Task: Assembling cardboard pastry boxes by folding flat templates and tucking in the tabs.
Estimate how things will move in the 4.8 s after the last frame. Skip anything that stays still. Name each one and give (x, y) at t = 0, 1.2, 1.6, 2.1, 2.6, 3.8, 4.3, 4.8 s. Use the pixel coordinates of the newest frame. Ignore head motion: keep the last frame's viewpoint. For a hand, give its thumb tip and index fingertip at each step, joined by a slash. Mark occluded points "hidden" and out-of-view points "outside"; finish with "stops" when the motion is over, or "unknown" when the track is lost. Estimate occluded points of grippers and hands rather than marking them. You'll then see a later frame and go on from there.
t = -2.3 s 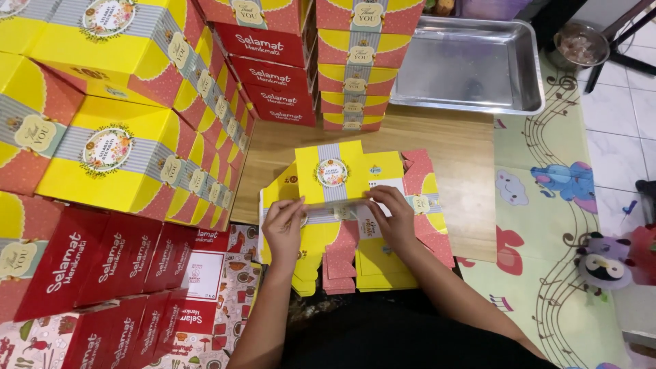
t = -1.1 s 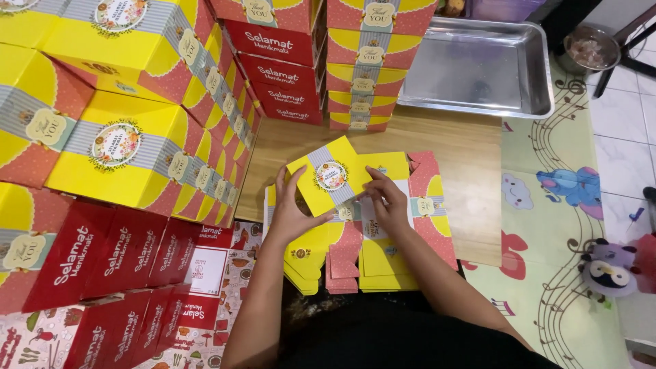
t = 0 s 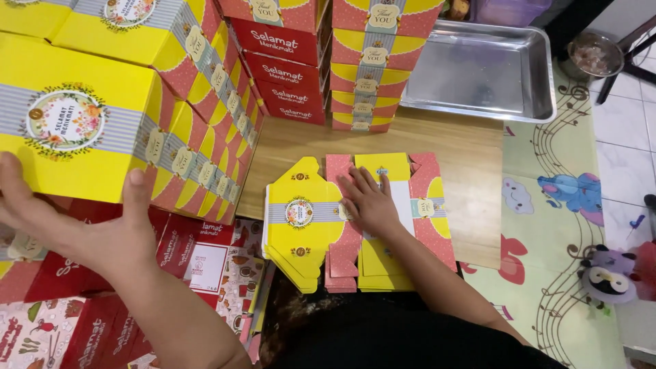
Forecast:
assembled yellow pastry box: (74, 121) (83, 118) stops
left hand: (135, 168)/(14, 162) (128, 137)/(48, 151) (211, 186)/(104, 212) (329, 200)/(307, 175) (310, 175)/(297, 158) (309, 168)/(297, 149) (309, 166)/(299, 149) (320, 154)/(309, 135)
right hand: (342, 199)/(338, 176) (342, 199)/(338, 176) (343, 198)/(339, 175) (341, 197)/(340, 176) (342, 196)/(341, 175) (340, 186)/(338, 166) (341, 184)/(339, 164) (376, 148)/(400, 121)

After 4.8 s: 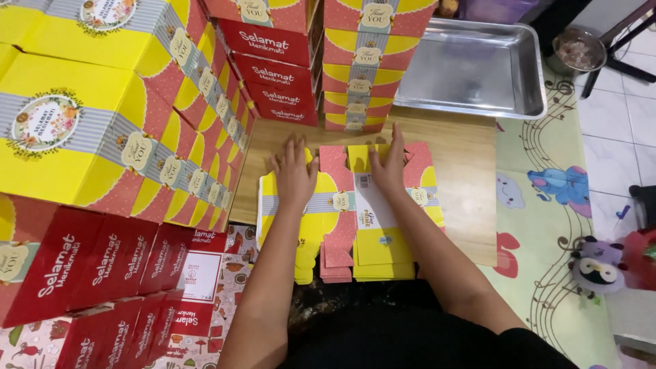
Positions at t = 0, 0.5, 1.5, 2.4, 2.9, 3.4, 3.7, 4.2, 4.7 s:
left hand: (316, 157)/(304, 138) (328, 147)/(312, 122) (329, 147)/(319, 124) (289, 125)/(260, 107) (286, 125)/(262, 109) (282, 128)/(263, 115) (284, 130)/(264, 114) (291, 112)/(260, 106) (317, 81)/(246, 91)
right hand: (372, 150)/(395, 123) (368, 148)/(391, 114) (371, 148)/(383, 119) (373, 148)/(389, 116) (373, 148)/(384, 117) (373, 148)/(385, 116) (372, 149)/(386, 114) stops

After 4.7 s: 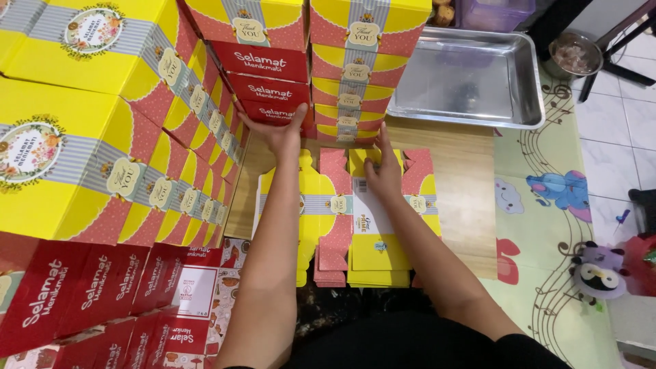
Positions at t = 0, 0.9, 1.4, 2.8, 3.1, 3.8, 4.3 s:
pile of flat box templates: (346, 214) (346, 214) (350, 215) (351, 221) (352, 237) (350, 256) (354, 256)
yellow and pink box template with white back: hidden hidden (350, 207) (351, 219) (352, 234) (350, 253) (353, 250)
left hand: (310, 95)/(237, 105) (310, 97)/(239, 109) (311, 204)/(287, 180) (275, 237)/(251, 218) (270, 257)/(252, 236) (268, 280)/(253, 255) (271, 272)/(256, 255)
right hand: (368, 160)/(385, 123) (365, 162)/(383, 124) (397, 202)/(411, 178) (427, 238)/(439, 227) (433, 251)/(445, 238) (442, 266)/(447, 257) (446, 264)/(453, 253)

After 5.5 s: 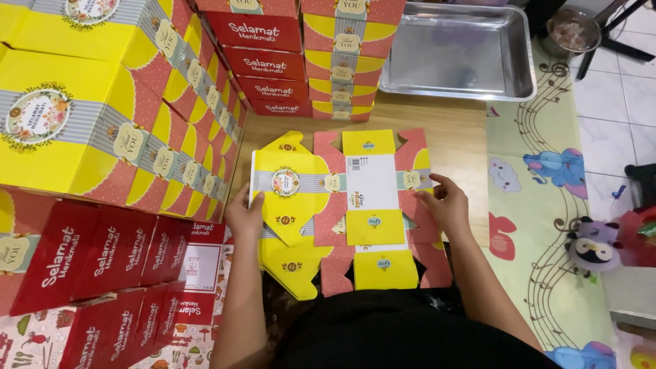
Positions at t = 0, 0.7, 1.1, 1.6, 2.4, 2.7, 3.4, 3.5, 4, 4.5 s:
left hand: (263, 194)/(249, 185) (257, 200)/(246, 197) (245, 214)/(236, 205) (234, 194)/(239, 183) (270, 189)/(255, 169) (284, 183)/(276, 164) (356, 185)/(343, 157) (367, 187)/(350, 160) (353, 172)/(343, 152) (350, 162)/(343, 143)
right hand: (415, 196)/(430, 179) (435, 194)/(445, 182) (453, 199)/(456, 191) (451, 183)/(441, 166) (412, 185)/(414, 169) (393, 184)/(394, 165) (361, 196)/(360, 179) (363, 198)/(359, 177) (372, 202)/(363, 177) (372, 201)/(360, 178)

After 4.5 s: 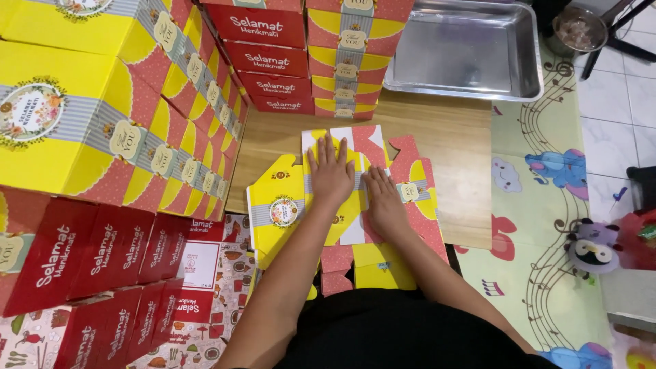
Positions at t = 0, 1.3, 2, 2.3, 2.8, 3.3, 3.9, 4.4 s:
left hand: (352, 160)/(345, 140) (360, 218)/(338, 184) (353, 221)/(339, 186) (352, 220)/(338, 187) (354, 220)/(340, 187) (331, 206)/(319, 181) (281, 218)/(284, 194) (298, 246)/(289, 215)
right hand: (374, 200)/(363, 176) (348, 191)/(355, 176) (347, 158)/(348, 156) (345, 148)/(347, 150) (350, 185)/(362, 163) (362, 211)/(361, 191) (424, 225)/(418, 206) (428, 234)/(416, 217)

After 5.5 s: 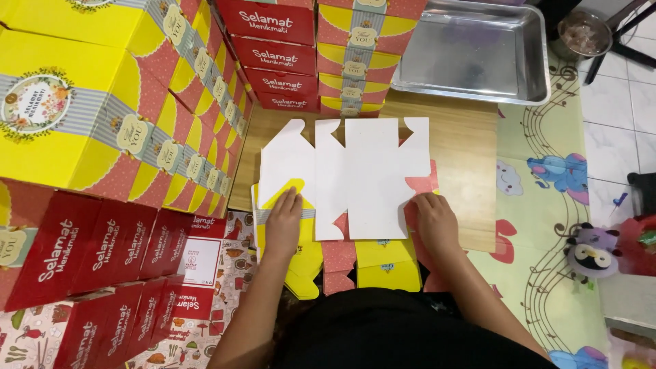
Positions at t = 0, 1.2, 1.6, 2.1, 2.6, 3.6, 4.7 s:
left hand: (295, 210)/(300, 196) (325, 213)/(303, 199) (324, 199)/(303, 193) (335, 201)/(319, 181) (349, 200)/(319, 178) (335, 146)/(315, 128) (348, 150)/(352, 152)
right hand: (421, 209)/(413, 203) (400, 217)/(407, 208) (388, 197)/(405, 178) (387, 197)/(384, 174) (368, 197)/(371, 173) (374, 198)/(372, 176) (374, 197)/(384, 171)

